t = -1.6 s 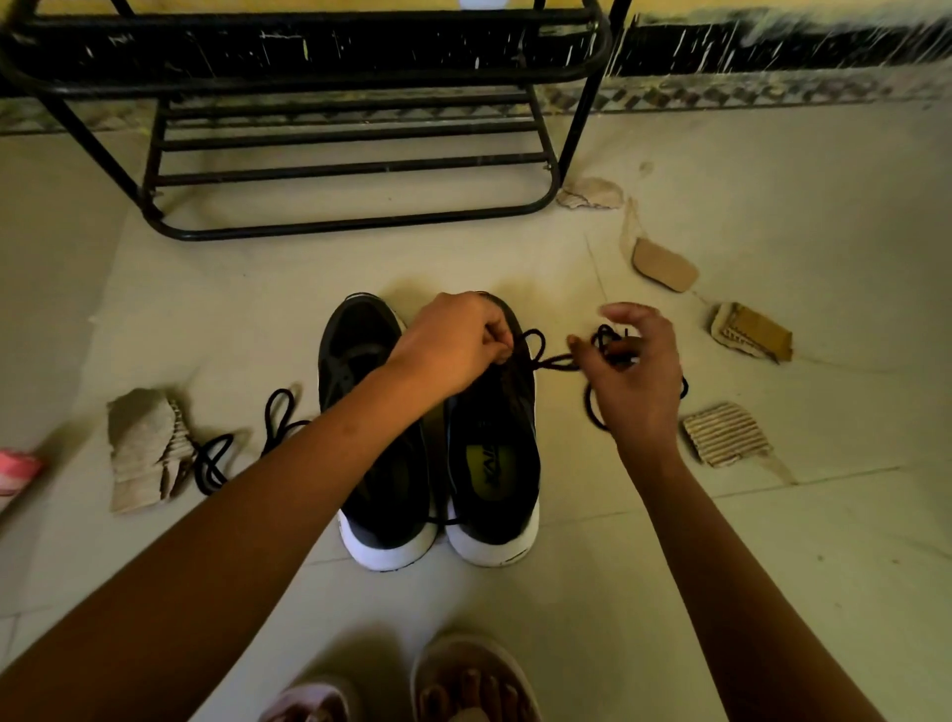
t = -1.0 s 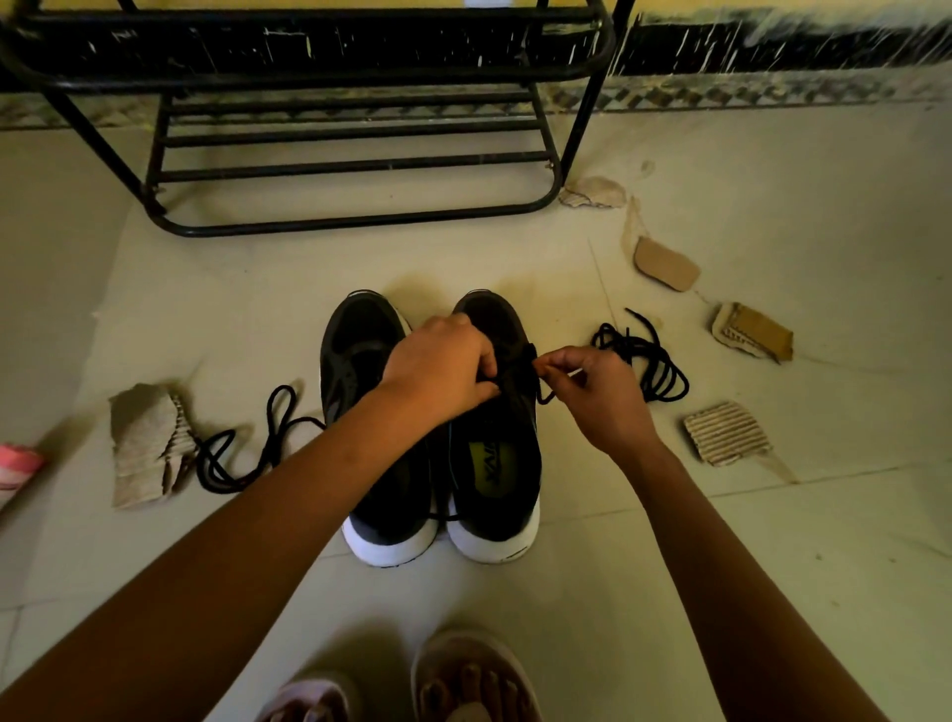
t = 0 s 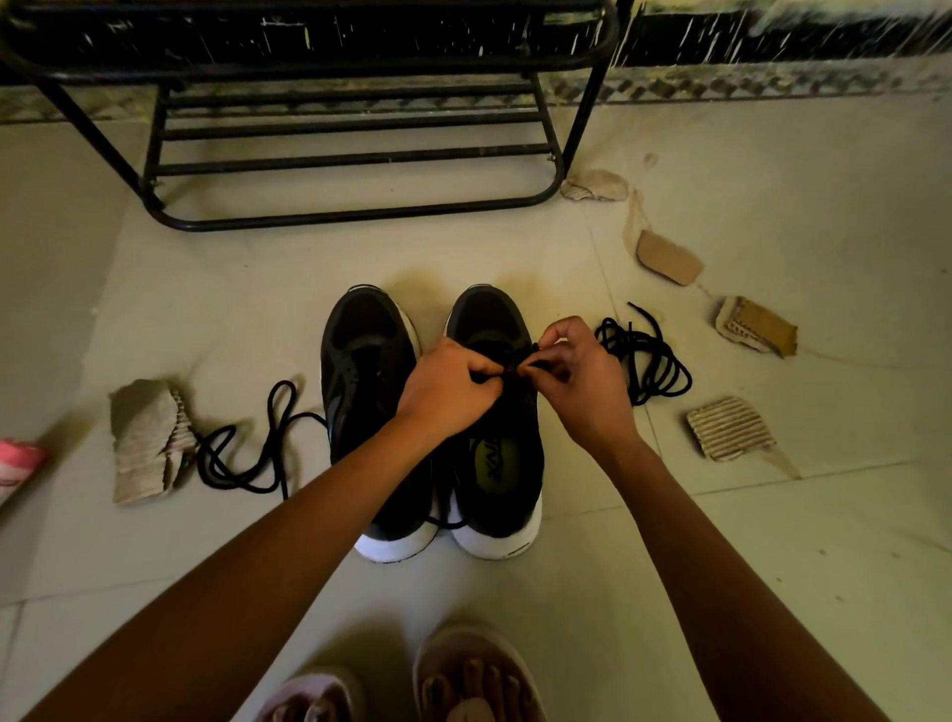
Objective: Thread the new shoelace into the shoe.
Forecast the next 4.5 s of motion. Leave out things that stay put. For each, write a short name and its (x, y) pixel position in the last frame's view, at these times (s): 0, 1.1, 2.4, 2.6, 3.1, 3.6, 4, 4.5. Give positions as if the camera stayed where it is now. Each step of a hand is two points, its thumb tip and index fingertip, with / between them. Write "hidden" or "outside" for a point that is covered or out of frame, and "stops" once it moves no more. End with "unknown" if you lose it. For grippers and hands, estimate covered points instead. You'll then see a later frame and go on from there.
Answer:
black shoelace: (513, 366) (501, 370) (485, 393) (473, 423) (491, 381) (485, 379) (485, 386) (516, 382)
left hand: (499, 371)/(505, 358) (496, 362)/(501, 364) (500, 403)/(493, 403) (482, 458)/(477, 454) (497, 395)/(487, 362) (478, 403)/(478, 360) (472, 399)/(471, 362) (473, 378)/(484, 332)
right hand: (523, 366)/(540, 349) (507, 394)/(522, 345) (522, 410)/(534, 365) (521, 408)/(531, 364) (497, 405)/(511, 354) (489, 398)/(490, 362) (495, 399)/(487, 381) (537, 395)/(525, 379)

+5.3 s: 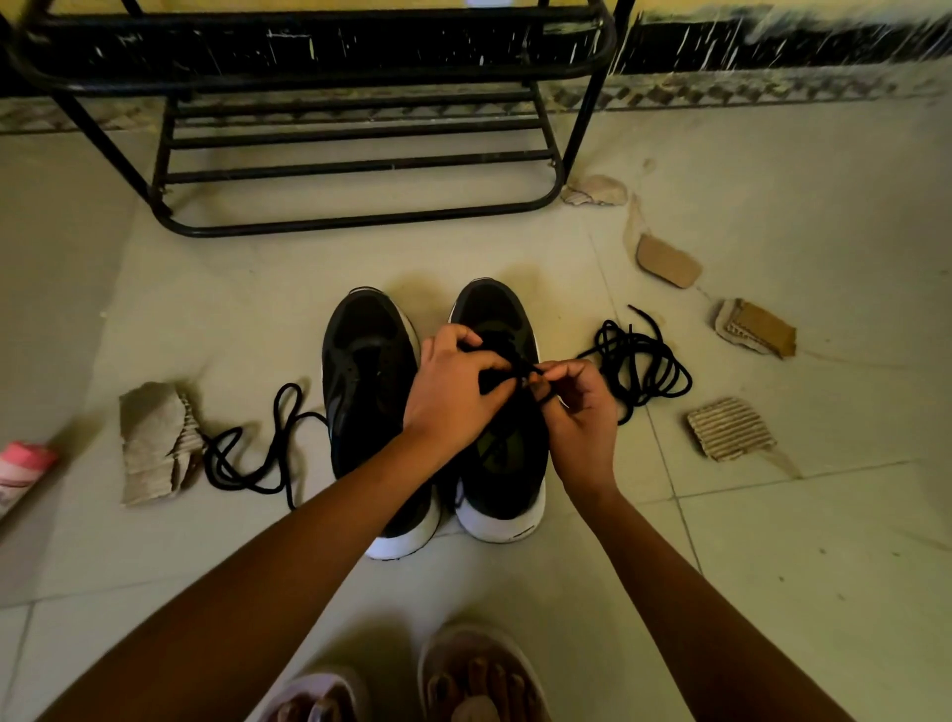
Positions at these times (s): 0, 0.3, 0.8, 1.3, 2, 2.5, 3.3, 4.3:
black shoelace: (521, 372) (509, 365) (464, 319) (467, 284) (479, 357) (503, 357) (514, 280) (466, 319)
left hand: (509, 373)/(505, 356) (500, 339)/(505, 333) (416, 237)/(439, 251) (482, 225)/(497, 210) (478, 353)/(488, 341) (489, 352)/(503, 343) (495, 246)/(507, 247) (493, 383)/(480, 357)
right hand: (536, 384)/(541, 378) (538, 382)/(542, 377) (535, 394)/(537, 381) (543, 348)/(538, 324) (516, 359)/(515, 342) (521, 360)/(530, 345) (487, 328)/(506, 313) (486, 344)/(488, 313)

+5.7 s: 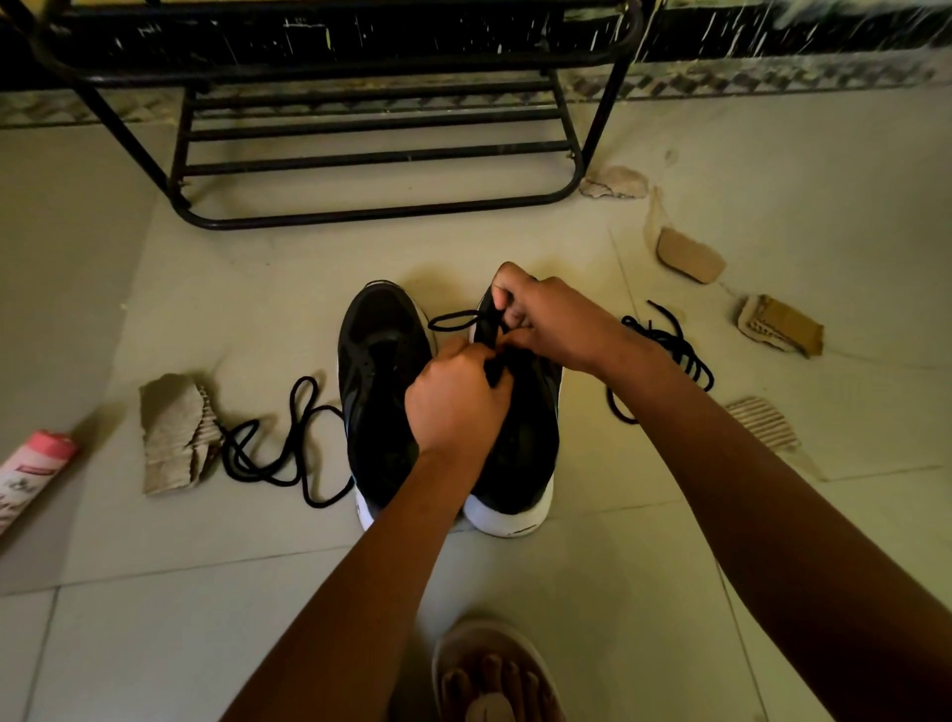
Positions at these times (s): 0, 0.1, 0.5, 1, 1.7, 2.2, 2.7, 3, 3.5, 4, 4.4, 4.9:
black shoelace: (479, 320) (479, 320) (491, 333) (501, 340) (481, 341) (464, 359) (475, 319) (500, 351) (499, 355) stops
black sneaker with white sole: (391, 414) (391, 414) (391, 414) (391, 414) (392, 418) (353, 437) stops
left hand: (500, 356)/(490, 353) (498, 358)/(490, 352) (497, 356)/(492, 349) (502, 363)/(504, 346) (456, 370)/(469, 362) (455, 422)/(454, 406) (462, 317)/(479, 306) (490, 350)/(501, 339) (483, 348)/(498, 344) (492, 349)/(480, 327) (499, 352)/(487, 337) (496, 355)/(482, 321)
right hand: (507, 339)/(499, 310) (503, 338)/(498, 305) (521, 351)/(521, 324) (524, 356)/(525, 331) (480, 373)/(514, 338) (503, 388)/(528, 355) stops

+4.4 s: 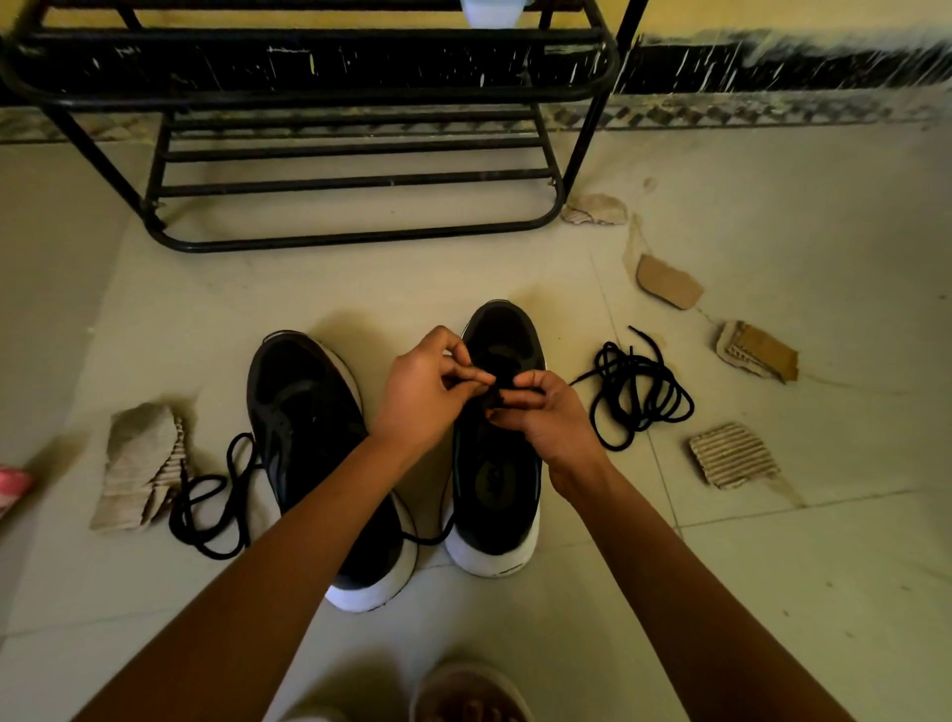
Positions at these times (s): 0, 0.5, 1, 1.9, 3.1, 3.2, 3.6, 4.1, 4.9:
black shoelace: (489, 383) (486, 387) (488, 384) (490, 382) (492, 384) (492, 383) (502, 388) (527, 376) (511, 386)
left hand: (482, 380)/(468, 366) (478, 383)/(464, 350) (476, 380)/(481, 356) (487, 378)/(472, 336) (477, 375)/(466, 368) (471, 375)/(463, 374) (494, 382)/(470, 369) (478, 422)/(466, 440) (487, 421)/(474, 444)
right hand: (485, 416)/(506, 382) (484, 416)/(507, 383) (483, 414)/(507, 383) (486, 413)/(515, 381) (514, 402)/(526, 379) (512, 399)/(523, 379) (504, 399)/(527, 383) (585, 370)/(608, 368) (518, 391)/(519, 373)

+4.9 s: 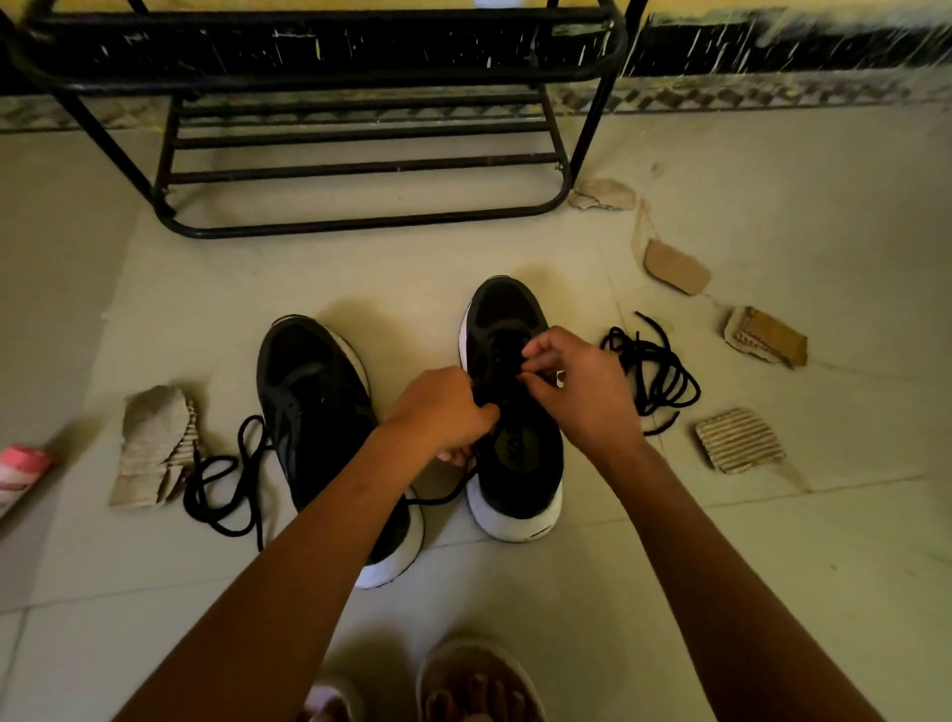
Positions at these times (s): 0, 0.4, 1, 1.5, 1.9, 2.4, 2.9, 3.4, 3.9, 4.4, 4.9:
black shoelace: (515, 369) (522, 385) (522, 397) (526, 400) (510, 408) (559, 366) (576, 304) (538, 267) (547, 322) (543, 326) (532, 334)
left hand: (491, 405)/(478, 427) (490, 401)/(474, 424) (519, 404)/(479, 421) (510, 390)/(517, 379) (488, 391)/(497, 382) (496, 387)/(495, 378) (551, 336)/(553, 293) (473, 246)/(486, 251) (521, 339)/(498, 302) (525, 376)/(519, 362) (520, 375)/(520, 361)
right hand: (522, 375)/(523, 356) (536, 386)/(542, 364) (531, 410)/(538, 380) (535, 394)/(534, 384) (518, 421)/(484, 418) (628, 294)/(620, 280) (629, 258)/(632, 234) (631, 314)/(626, 302) (592, 346)/(602, 336) (553, 367)/(576, 341) (537, 361)/(556, 333)

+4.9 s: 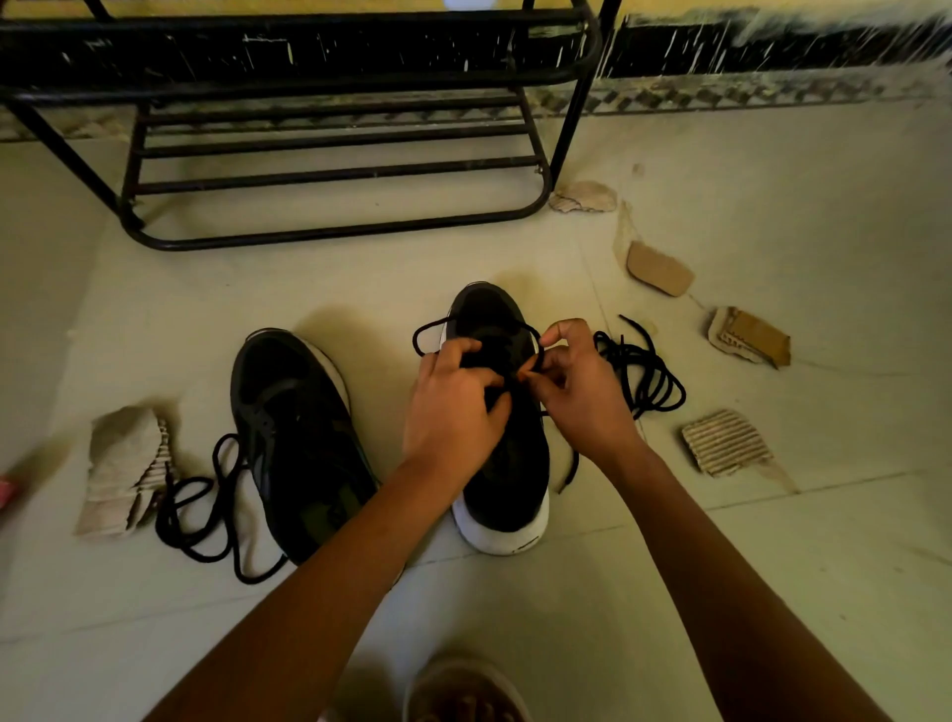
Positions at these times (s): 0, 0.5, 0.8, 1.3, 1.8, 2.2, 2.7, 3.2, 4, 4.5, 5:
black shoelace: (515, 342) (513, 346) (489, 357) (458, 409) (505, 384) (451, 486) (512, 502) (530, 495) stops
black sneaker with white sole: (311, 464) (311, 464) (311, 464) (284, 479) (273, 480) stops
left hand: (503, 385)/(503, 370) (495, 386)/(493, 378) (469, 358)/(474, 367) (381, 446)/(399, 445) (511, 398)/(490, 392) (493, 522)/(490, 509) (529, 495)/(524, 495) (505, 398)/(504, 363) (510, 398)/(491, 377) (510, 409)/(497, 413) (510, 428)/(493, 459)
right hand: (520, 370)/(538, 341) (515, 373)/(539, 349) (508, 416)/(529, 359) (519, 409)/(525, 385) (516, 412)/(523, 387) (522, 412)/(526, 389) (518, 415)/(529, 393) (512, 423)/(529, 401) (524, 435)/(525, 406) (521, 432)/(524, 407) (546, 441)/(525, 406)

